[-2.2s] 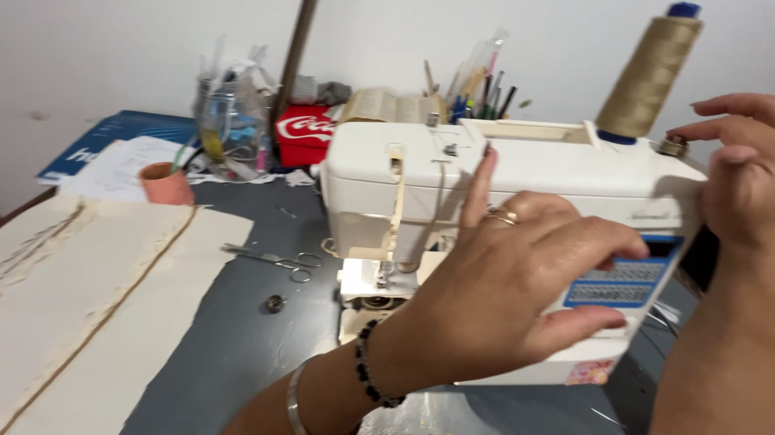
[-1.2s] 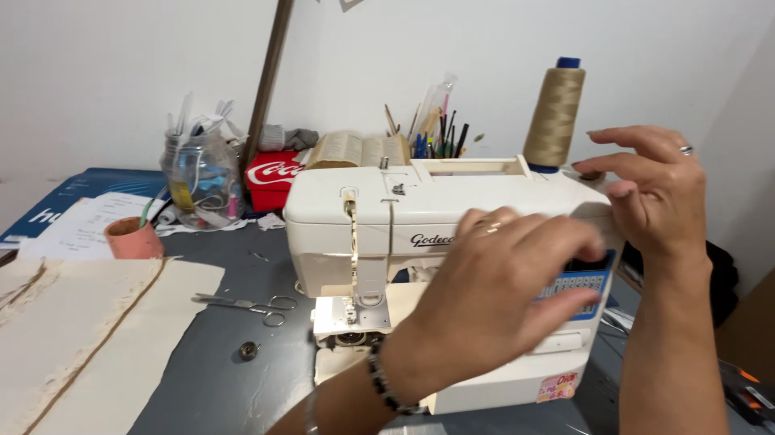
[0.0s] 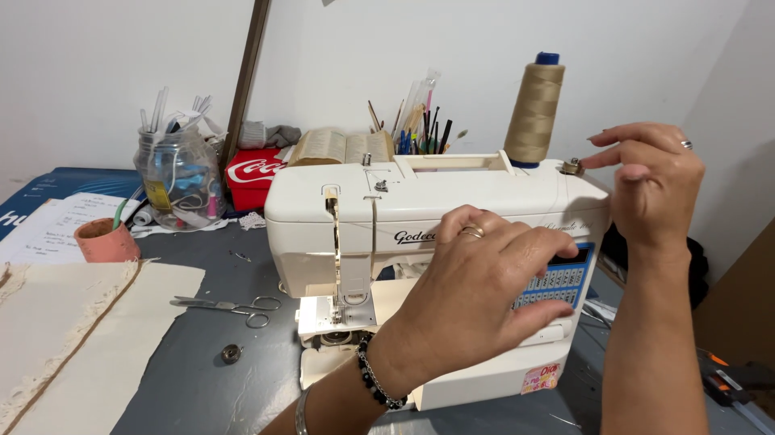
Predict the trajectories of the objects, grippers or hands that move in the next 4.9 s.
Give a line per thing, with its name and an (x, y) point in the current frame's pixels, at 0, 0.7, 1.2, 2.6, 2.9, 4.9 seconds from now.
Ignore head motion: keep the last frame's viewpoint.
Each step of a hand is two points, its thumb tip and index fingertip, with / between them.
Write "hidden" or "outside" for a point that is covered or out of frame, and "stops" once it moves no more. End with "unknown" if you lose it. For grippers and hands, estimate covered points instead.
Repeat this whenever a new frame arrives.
left hand: (568, 311)/(566, 259) (567, 314)/(556, 277) (560, 299)/(546, 267) (565, 299)/(558, 251) (561, 297)/(554, 251) (465, 326)/(471, 336)

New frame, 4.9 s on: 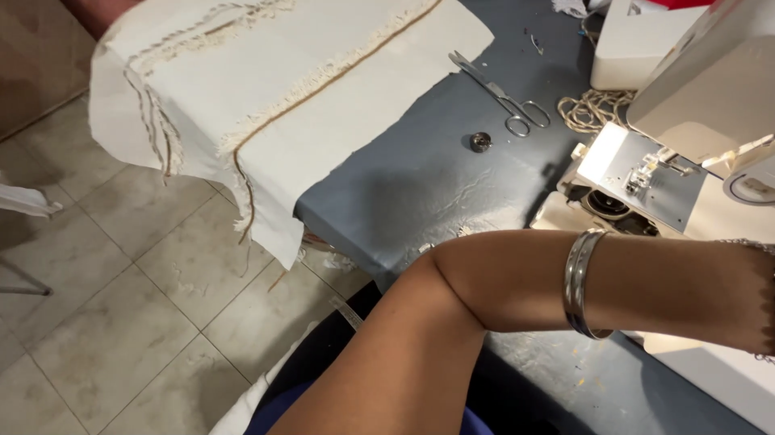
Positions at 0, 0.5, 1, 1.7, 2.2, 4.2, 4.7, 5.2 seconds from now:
left hand: (763, 294)/(759, 310) outside unknown

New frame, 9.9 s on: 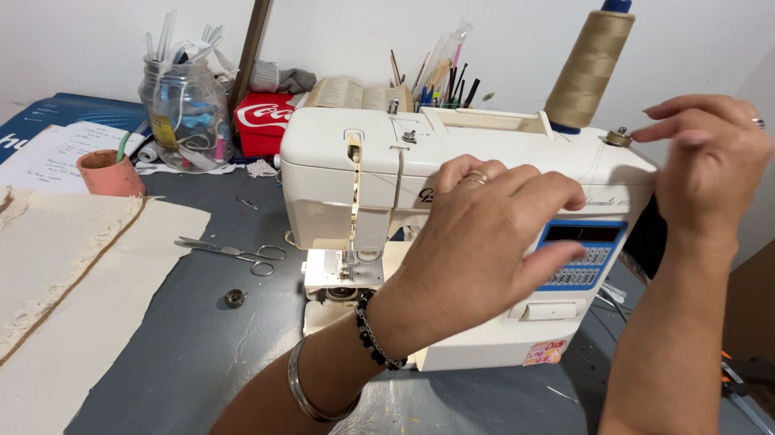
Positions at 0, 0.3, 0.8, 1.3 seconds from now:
left hand: (580, 248)/(572, 211) (559, 210)/(566, 210) (559, 265)/(528, 263) (474, 349)/(460, 312)
right hand: (691, 118)/(634, 135) (708, 118)/(619, 123) (638, 118)/(614, 124) (622, 121)/(604, 124)

